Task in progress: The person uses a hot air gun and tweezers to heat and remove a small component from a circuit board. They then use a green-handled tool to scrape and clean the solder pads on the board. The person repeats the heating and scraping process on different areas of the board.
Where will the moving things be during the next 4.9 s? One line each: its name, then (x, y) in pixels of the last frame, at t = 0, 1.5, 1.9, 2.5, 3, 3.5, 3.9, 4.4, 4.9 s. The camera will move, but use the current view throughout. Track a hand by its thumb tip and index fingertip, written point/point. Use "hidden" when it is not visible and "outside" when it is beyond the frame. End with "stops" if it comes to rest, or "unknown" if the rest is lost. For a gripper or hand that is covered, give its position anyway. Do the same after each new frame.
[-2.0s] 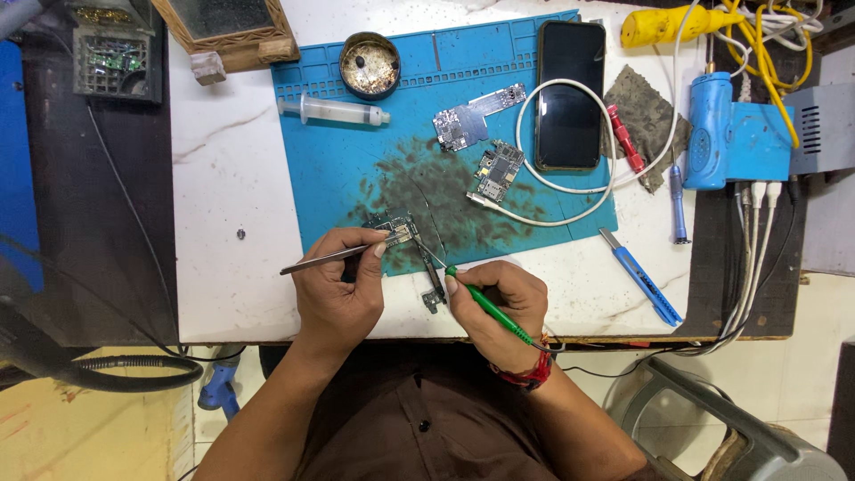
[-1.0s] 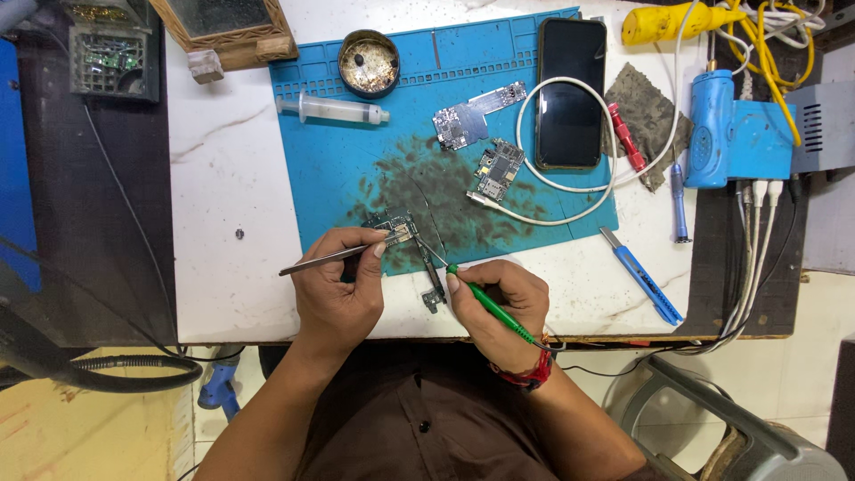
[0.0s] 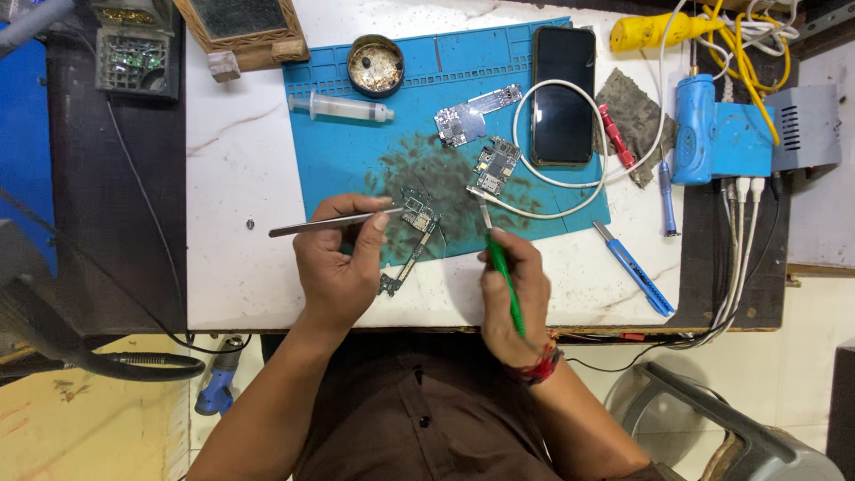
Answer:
left hand: (382, 217)/(378, 206) (392, 222)/(392, 218) stops
right hand: (493, 268)/(498, 233) (472, 265)/(479, 262) (471, 266)/(478, 264) (472, 264)/(480, 263) (473, 260)/(480, 258) stops

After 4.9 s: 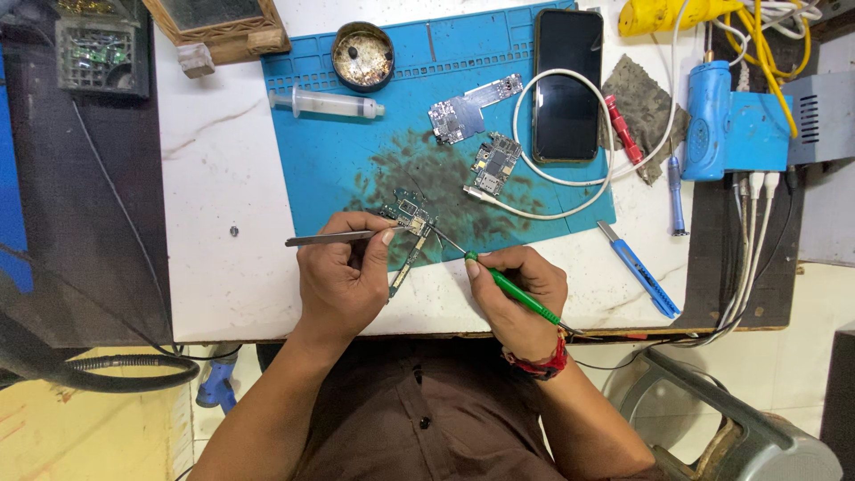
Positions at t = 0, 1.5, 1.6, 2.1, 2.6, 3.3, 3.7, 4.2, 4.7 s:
green-handled soldering iron: (508, 285) (509, 282) (508, 282) (508, 284) (512, 289) outside outside outside outside
right hand: (475, 265)/(482, 260) (478, 261)/(486, 258) (476, 262)/(484, 260) (478, 263)/(486, 261) (481, 266)/(488, 263) outside outside outside (540, 109)/(599, 55)

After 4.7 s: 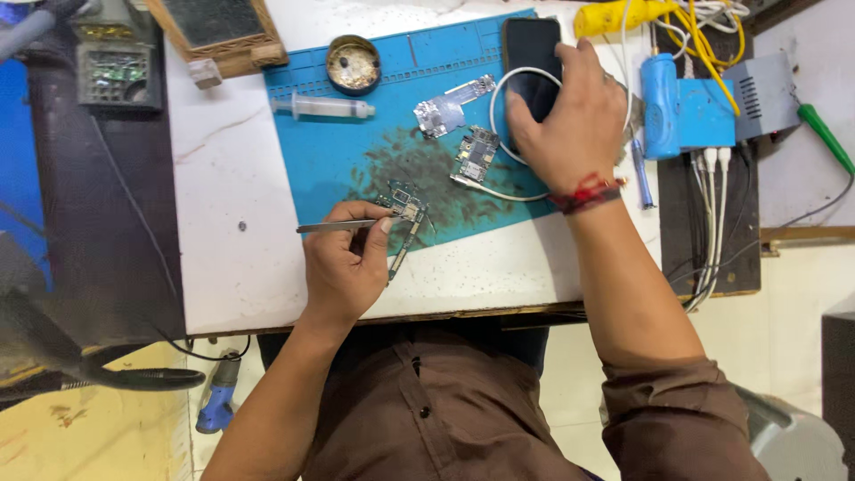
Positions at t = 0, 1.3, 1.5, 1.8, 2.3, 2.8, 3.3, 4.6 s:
metal tweezers: (347, 224) (444, 282) (416, 281) (428, 300) (374, 260) (362, 277) (462, 237) (483, 244)
black and yellow hot air gun: (27, 326) outside (1, 306) outside (358, 261) (286, 274) (276, 223) (327, 121)
left hand: (387, 218)/(382, 214) (63, 355)/(16, 361) (53, 346)/(31, 355) (72, 327)/(34, 330) (347, 354)/(318, 332) (252, 343)/(244, 269) (317, 182)/(304, 191) (377, 87)/(355, 122)
right hand: (519, 99)/(566, 49) (434, 280)/(422, 262) (402, 287)/(391, 259) (405, 303)/(399, 286) (357, 269)/(341, 246) (350, 297)/(347, 282) (441, 234)/(446, 208) (454, 232)/(467, 225)

